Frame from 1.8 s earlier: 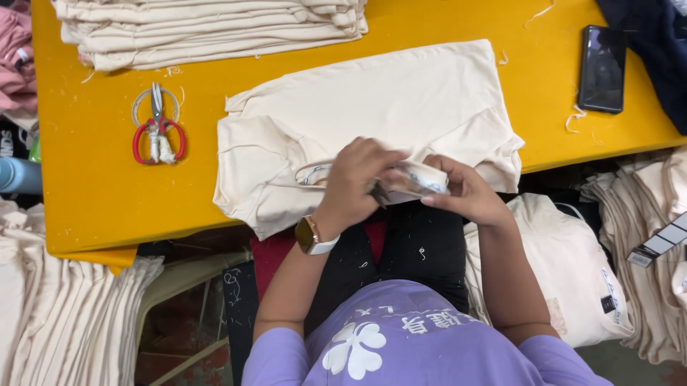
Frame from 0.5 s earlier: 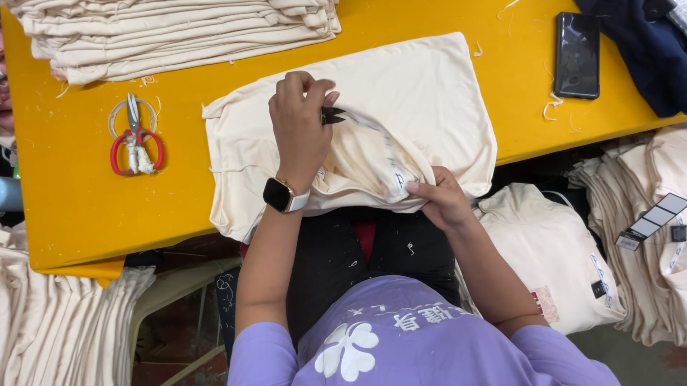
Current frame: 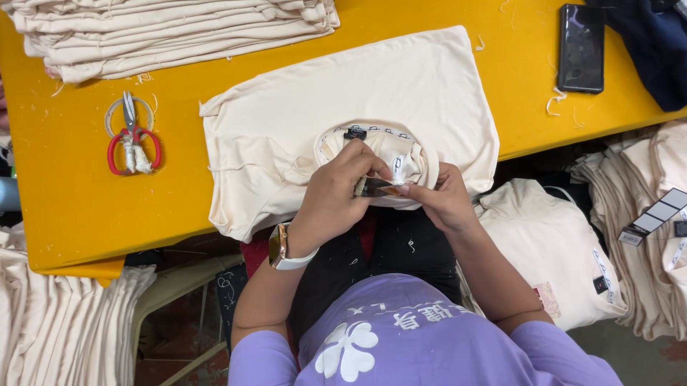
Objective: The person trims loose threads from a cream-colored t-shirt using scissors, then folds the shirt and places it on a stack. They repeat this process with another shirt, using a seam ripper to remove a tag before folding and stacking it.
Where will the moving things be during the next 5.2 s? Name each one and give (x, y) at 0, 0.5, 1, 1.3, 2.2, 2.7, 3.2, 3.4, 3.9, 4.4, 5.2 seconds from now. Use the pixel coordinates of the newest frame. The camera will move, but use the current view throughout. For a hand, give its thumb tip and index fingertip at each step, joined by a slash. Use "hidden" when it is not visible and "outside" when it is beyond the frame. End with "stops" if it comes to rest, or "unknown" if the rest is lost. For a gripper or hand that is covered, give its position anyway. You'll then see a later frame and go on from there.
black thread snips: (371, 188) (362, 184) (356, 182) (372, 186) (381, 181) (383, 180) (356, 167) (374, 172) (360, 171) (356, 186) (378, 186)
left hand: (374, 186)/(386, 180) (377, 181)/(384, 175) (387, 183)/(385, 178) (386, 187)/(386, 181) (387, 191)/(375, 171) (387, 187)/(371, 178) (381, 175)/(377, 167) (385, 178)/(384, 175) (377, 175)/(376, 175) (373, 186)/(373, 188) (385, 190)/(377, 177)
right hand: (398, 189)/(399, 171) (392, 190)/(396, 170) (390, 193)/(394, 169) (388, 195)/(392, 170) (390, 188)/(392, 164) (390, 188)/(392, 164) (388, 187)/(392, 164) (387, 189)/(390, 165) (393, 179)/(394, 158) (389, 181)/(394, 157) (395, 177)/(397, 149)

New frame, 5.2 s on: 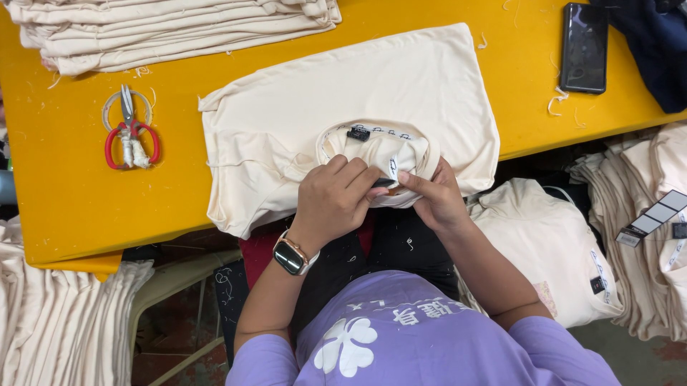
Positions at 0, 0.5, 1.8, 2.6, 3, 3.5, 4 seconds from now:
cream t-shirt: (350, 120) (351, 119) (352, 126) (337, 109) (341, 112) (341, 119) (335, 121)
black thread snips: (380, 183) (381, 178) hidden (166, 187) stops
left hand: (386, 188)/(379, 174) (374, 183)/(382, 175) (166, 141)/(173, 151) (432, 68)/(410, 31) (429, 92)/(409, 55) (326, 98)/(298, 70) (313, 137)/(314, 132)
right hand: (396, 175)/(399, 146) (395, 175)/(404, 146) (420, 231)/(422, 207) (485, 58)/(510, 40) (504, 42)/outside (404, 110)/(395, 83) (371, 129)/(358, 127)

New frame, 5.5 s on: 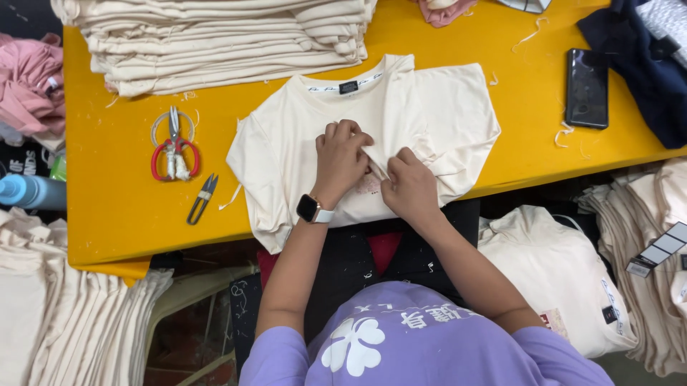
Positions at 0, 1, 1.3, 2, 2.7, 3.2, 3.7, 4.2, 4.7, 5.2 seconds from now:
cream t-shirt: (370, 139) (367, 141) (364, 141) (365, 149) (362, 147) (363, 141) (359, 150) (354, 148) (358, 144) (359, 145)
black thread snips: (203, 198) (203, 198) (203, 198) (203, 198) (203, 198) (203, 198) (203, 198) (216, 171) (384, 176) (392, 172)
left hand: (361, 156)/(367, 145) (343, 162)/(349, 129) (347, 168)/(343, 132) (394, 203)/(382, 177) (388, 178)/(385, 168) (408, 173)/(407, 171) (336, 157)/(336, 158) (228, 176)/(217, 172) (394, 181)/(381, 169) (401, 178)/(388, 163)
right hand: (389, 182)/(398, 181) (519, 164)/(500, 145) (514, 163)/(494, 149) (521, 164)/(497, 192) (427, 185)/(434, 163) (415, 189)/(423, 167) (413, 187)/(429, 167) (407, 179)/(412, 157) stops

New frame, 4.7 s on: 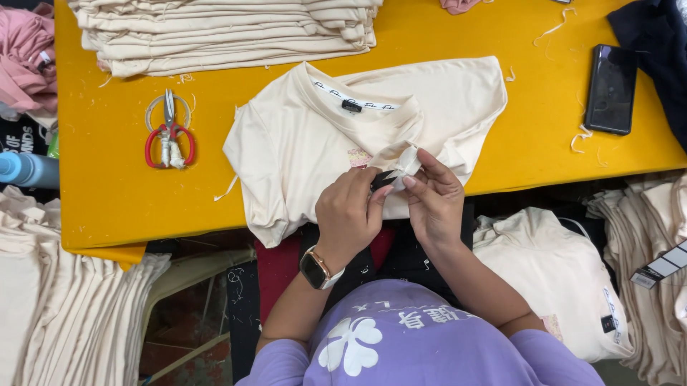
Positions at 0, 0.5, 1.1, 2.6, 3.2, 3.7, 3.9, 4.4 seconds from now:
black thread snips: (380, 180) (389, 178) (389, 176) (378, 172) (375, 171) (343, 161) (202, 157) (185, 178)
left hand: (391, 186)/(378, 172) (398, 184)/(385, 167) (399, 181)/(384, 167) (397, 170)/(396, 168) (390, 178)/(380, 157) (343, 163)/(338, 155) (215, 160)/(200, 156) (242, 119)/(231, 118)
right hand: (406, 183)/(420, 155) (402, 183)/(418, 158) (398, 184)/(418, 158) (399, 189)/(410, 158) (399, 190)/(406, 155) (398, 189)/(403, 155) (416, 189)/(415, 155) (461, 136)/(467, 122)

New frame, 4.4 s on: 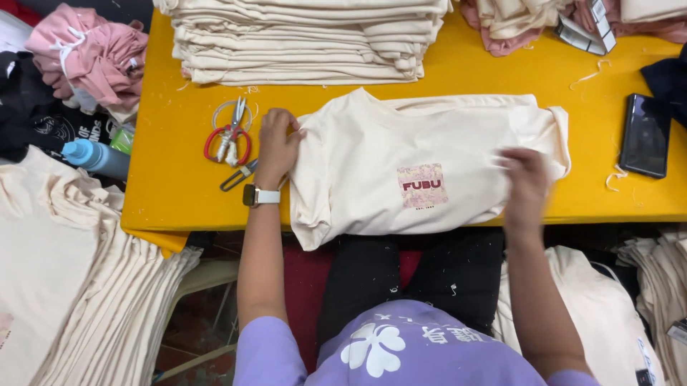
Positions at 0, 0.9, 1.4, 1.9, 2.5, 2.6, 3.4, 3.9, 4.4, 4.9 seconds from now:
cream t-shirt: (419, 163) (394, 164) (402, 151) (417, 152) (427, 153) (428, 156) (428, 158) (435, 153) (433, 158) (434, 163)
left hand: (305, 131)/(295, 129) (276, 155)/(280, 127) (317, 116)/(298, 113) (308, 69)/(295, 51) (450, 139)/(456, 131) (447, 133)/(454, 130) (400, 193)/(393, 193) (380, 194)/(383, 166) (387, 201)/(381, 168) (416, 224)/(412, 203)
right hand: (505, 163)/(511, 152) (358, 106)/(367, 94) (374, 92)/(380, 84) (375, 124)/(391, 76) (457, 223)/(450, 215) (458, 232)/(456, 231) (492, 202)/(500, 198) (523, 203)/(513, 183) (522, 199)/(508, 183) (537, 209)/(503, 175)

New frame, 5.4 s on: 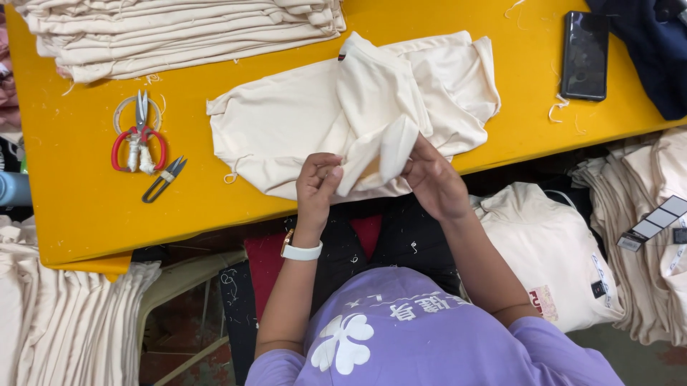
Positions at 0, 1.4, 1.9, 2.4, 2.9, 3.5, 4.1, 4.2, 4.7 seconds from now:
red-handled scissors: (141, 135) (155, 124) (331, 189) (348, 194) (350, 193) (347, 197) (352, 192) (353, 190) (348, 199)
left hand: (336, 164)/(334, 154) (171, 156)/(150, 142) (339, 205)/(329, 186) (349, 218)/(344, 189) (351, 218)/(350, 188) (346, 221)/(344, 193) (350, 219)/(347, 190) (351, 219)/(350, 189) (343, 223)/(346, 197)
right hand: (439, 166)/(415, 130) (369, 140)/(377, 116) (374, 154)/(383, 126) (376, 161)/(392, 125) (370, 164)/(388, 127) (377, 162)/(395, 126) (373, 168)/(391, 131) (374, 167)/(390, 131) (374, 165)/(381, 127)

